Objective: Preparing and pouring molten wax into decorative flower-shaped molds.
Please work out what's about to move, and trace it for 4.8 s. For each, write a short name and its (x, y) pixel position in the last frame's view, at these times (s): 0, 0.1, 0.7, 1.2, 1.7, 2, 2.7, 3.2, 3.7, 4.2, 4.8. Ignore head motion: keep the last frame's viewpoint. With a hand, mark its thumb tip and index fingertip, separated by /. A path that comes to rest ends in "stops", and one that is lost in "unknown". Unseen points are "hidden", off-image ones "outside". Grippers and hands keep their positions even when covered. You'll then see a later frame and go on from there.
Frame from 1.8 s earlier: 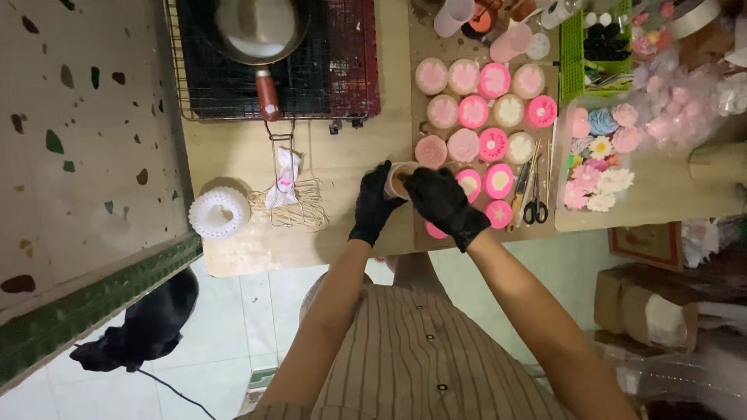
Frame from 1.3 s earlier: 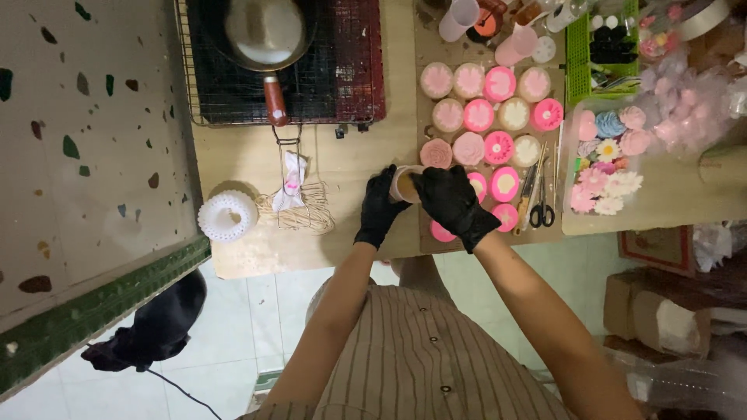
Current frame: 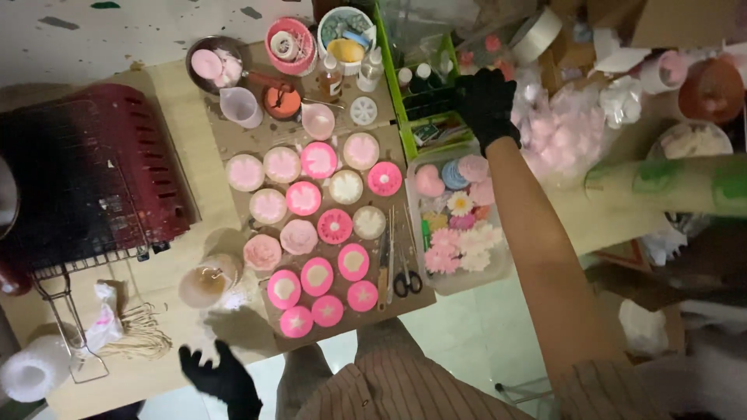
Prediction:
small red dye bottle: hidden hidden (453, 83) (332, 277) (280, 351) (473, 292) (319, 264) (244, 337) (188, 386) (118, 416) (125, 357)
black bottle cap: hidden hidden (471, 82) (379, 271) (331, 341) (339, 308) (353, 250) (296, 304) (227, 372) outside (180, 339)
left hand: (226, 333)/(186, 338) (224, 337)/(187, 343) (190, 354)/(159, 362) (280, 309)/(276, 275) (275, 375)/(251, 337) (185, 370)/(159, 317) (110, 374)/(193, 303) (257, 380)/(203, 331) (205, 399)/(160, 376) (152, 413)/(129, 373) (102, 384)/(105, 356)
right hand: (457, 91)/(463, 84) (459, 92)/(464, 91) (471, 86)/(474, 82) (380, 266)/(380, 265) (331, 359)/(311, 317) (360, 276)/(356, 249) (354, 264)/(334, 225) (305, 327)/(294, 275) (224, 379)/(215, 355) outside/(130, 418) (184, 353)/(173, 322)

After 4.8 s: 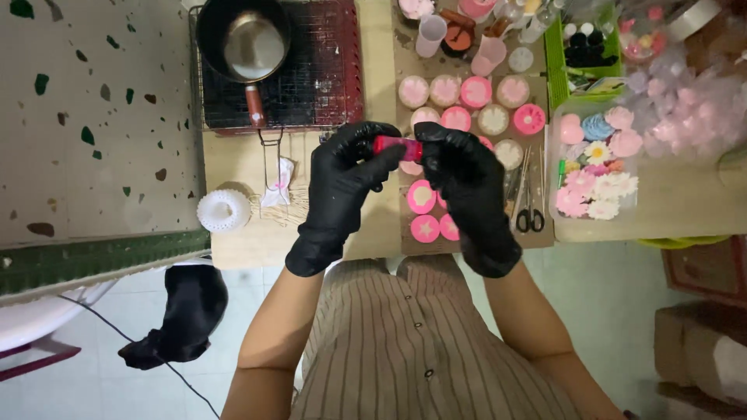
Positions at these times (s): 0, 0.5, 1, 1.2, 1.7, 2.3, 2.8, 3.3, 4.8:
small red dye bottle: (398, 148) (399, 146) (376, 139) (379, 134) (351, 139) (350, 137) (350, 148) (316, 171) (307, 170)
black bottle cap: (432, 150) (420, 144) (407, 141) (418, 137) hidden hidden hidden hidden hidden
left hand: (397, 153)/(393, 137) (383, 138)/(402, 151) (369, 137)/(377, 142) (364, 129)/(372, 134) (363, 143)/(349, 137) (363, 142)/(348, 134) (338, 150)/(355, 151) (301, 174)/(326, 166) (289, 171)/(320, 163)
right hand: (431, 164)/(431, 134) (431, 156)/(419, 136) (400, 158)/(412, 102) (415, 142)/(418, 113) (455, 167)/(461, 147) (463, 173)/(472, 157) (445, 190)/(448, 173) (485, 168)/(479, 156) (367, 166)/(368, 165)

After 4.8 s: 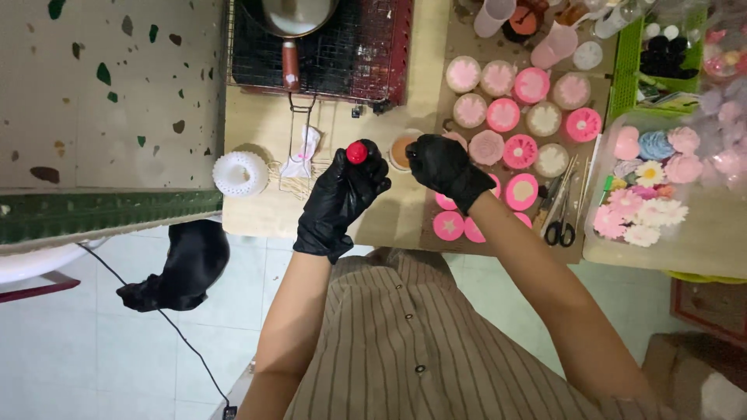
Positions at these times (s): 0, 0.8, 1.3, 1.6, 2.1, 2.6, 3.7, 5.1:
thin metal stirring spoon: hidden hidden (436, 135) (459, 150) (485, 147) (485, 147) (487, 150) (479, 140)
small red dye bottle: (356, 153) (356, 142) (388, 133) (401, 123) (410, 119) (408, 122) (404, 120) (387, 136)
left hand: (338, 152)/(370, 148) (338, 145)/(365, 139) (372, 133)/(381, 131) (409, 130)/(404, 114) (416, 129)/(408, 111) (414, 132)/(405, 117) (412, 130)/(401, 118) (376, 131)/(393, 142)
right hand: (412, 157)/(412, 156) (420, 152)/(416, 149) (449, 148)/(441, 137) (464, 182)/(458, 163) (464, 178)/(466, 158) (465, 178)/(466, 158) (458, 182)/(455, 161) (428, 155)/(430, 128)

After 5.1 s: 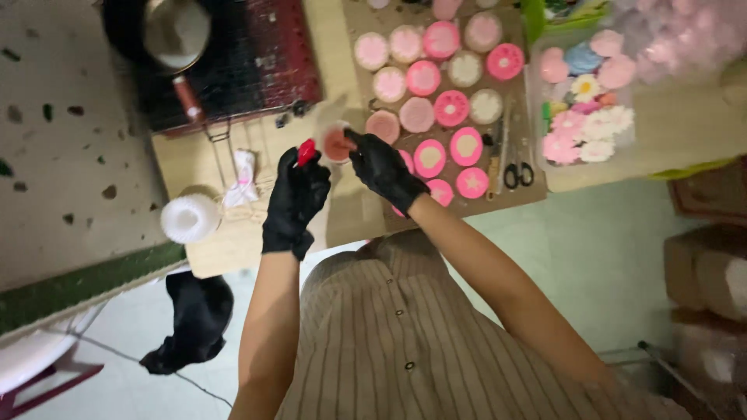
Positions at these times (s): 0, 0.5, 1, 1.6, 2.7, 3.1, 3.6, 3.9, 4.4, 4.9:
small red dye bottle: (306, 152) (379, 166) (458, 150) (597, 102) (562, 90) (610, 74) (659, 42) outside outside outside
black bottle cap: hidden hidden (515, 135) (675, 86) (597, 77) (661, 41) outside outside hidden hidden
left hand: (293, 151)/(314, 156) (363, 163)/(390, 169) (436, 145)/(464, 150) (547, 109)/(562, 112) (546, 81)/(559, 99) (582, 55)/(610, 74) (590, 52)/(647, 66) (612, 54)/(684, 76) (582, 104)/(590, 99) (393, 220)/(397, 214)
right hand: (356, 156)/(347, 130) (478, 148)/(483, 143) (513, 152)/(518, 119) (689, 104)/(673, 65) (735, 84)/outside (671, 41)/(656, 19) outside outside outside outside

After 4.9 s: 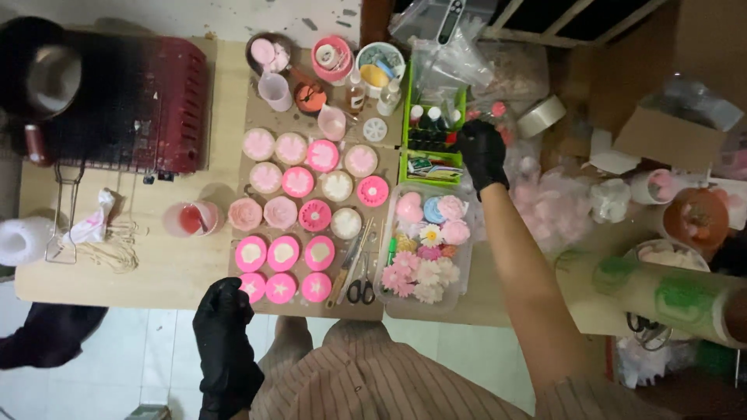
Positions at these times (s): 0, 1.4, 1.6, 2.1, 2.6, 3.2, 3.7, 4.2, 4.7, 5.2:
small clear plastic measuring cup: (191, 218) (233, 235) (231, 237) (232, 234) (232, 235) (233, 234) (236, 232) (236, 229) (231, 221) (227, 213)
thin metal stirring spoon: (205, 222) hidden hidden hidden hidden hidden hidden (145, 260) (164, 266) (371, 262)
left hand: (232, 290)/(240, 285) (251, 253)/(230, 219) (252, 254)/(230, 222) (253, 252)/(230, 218) (252, 254)/(228, 219) (252, 253)/(230, 220) (253, 255)/(230, 217) (248, 252)/(227, 215) (252, 242)/(227, 215) (227, 254)/(199, 232)
right hand: (459, 134)/(461, 134) (233, 241)/(233, 238) (241, 238)/(237, 233) (233, 237)/(233, 233) (234, 237)/(235, 233) (245, 240)/(246, 235) (241, 237)/(247, 233) (253, 284)/(238, 266) (253, 294)/(237, 271) (384, 284)/(386, 269)

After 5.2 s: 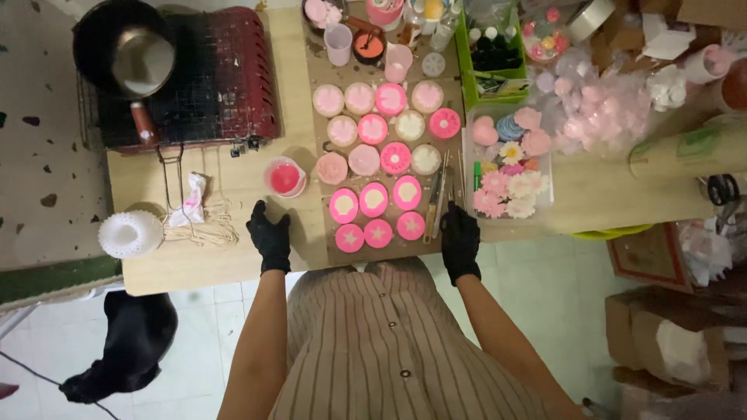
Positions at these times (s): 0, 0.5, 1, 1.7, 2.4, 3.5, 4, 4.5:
small clear plastic measuring cup: (285, 177) (285, 177) (300, 201) (297, 201) (292, 196) (461, 180) (471, 164) (458, 148)
thin metal stirring spoon: (451, 187) (433, 175) (421, 193) (421, 193) (421, 193) hidden hidden hidden
left hand: (290, 218)/(261, 201) (293, 210)/(262, 191) (291, 224)/(281, 186) (298, 221)/(283, 198) (309, 215)/(282, 192) (311, 226)/(255, 205) (304, 226)/(249, 203) (300, 231)/(246, 209)
right hand: (449, 217)/(447, 204) (425, 210)/(436, 192) (319, 230)/(314, 205) (290, 218)/(303, 195) (310, 215)/(308, 198) (479, 190)/(481, 181) (482, 176)/(488, 180) (465, 163)/(471, 163)

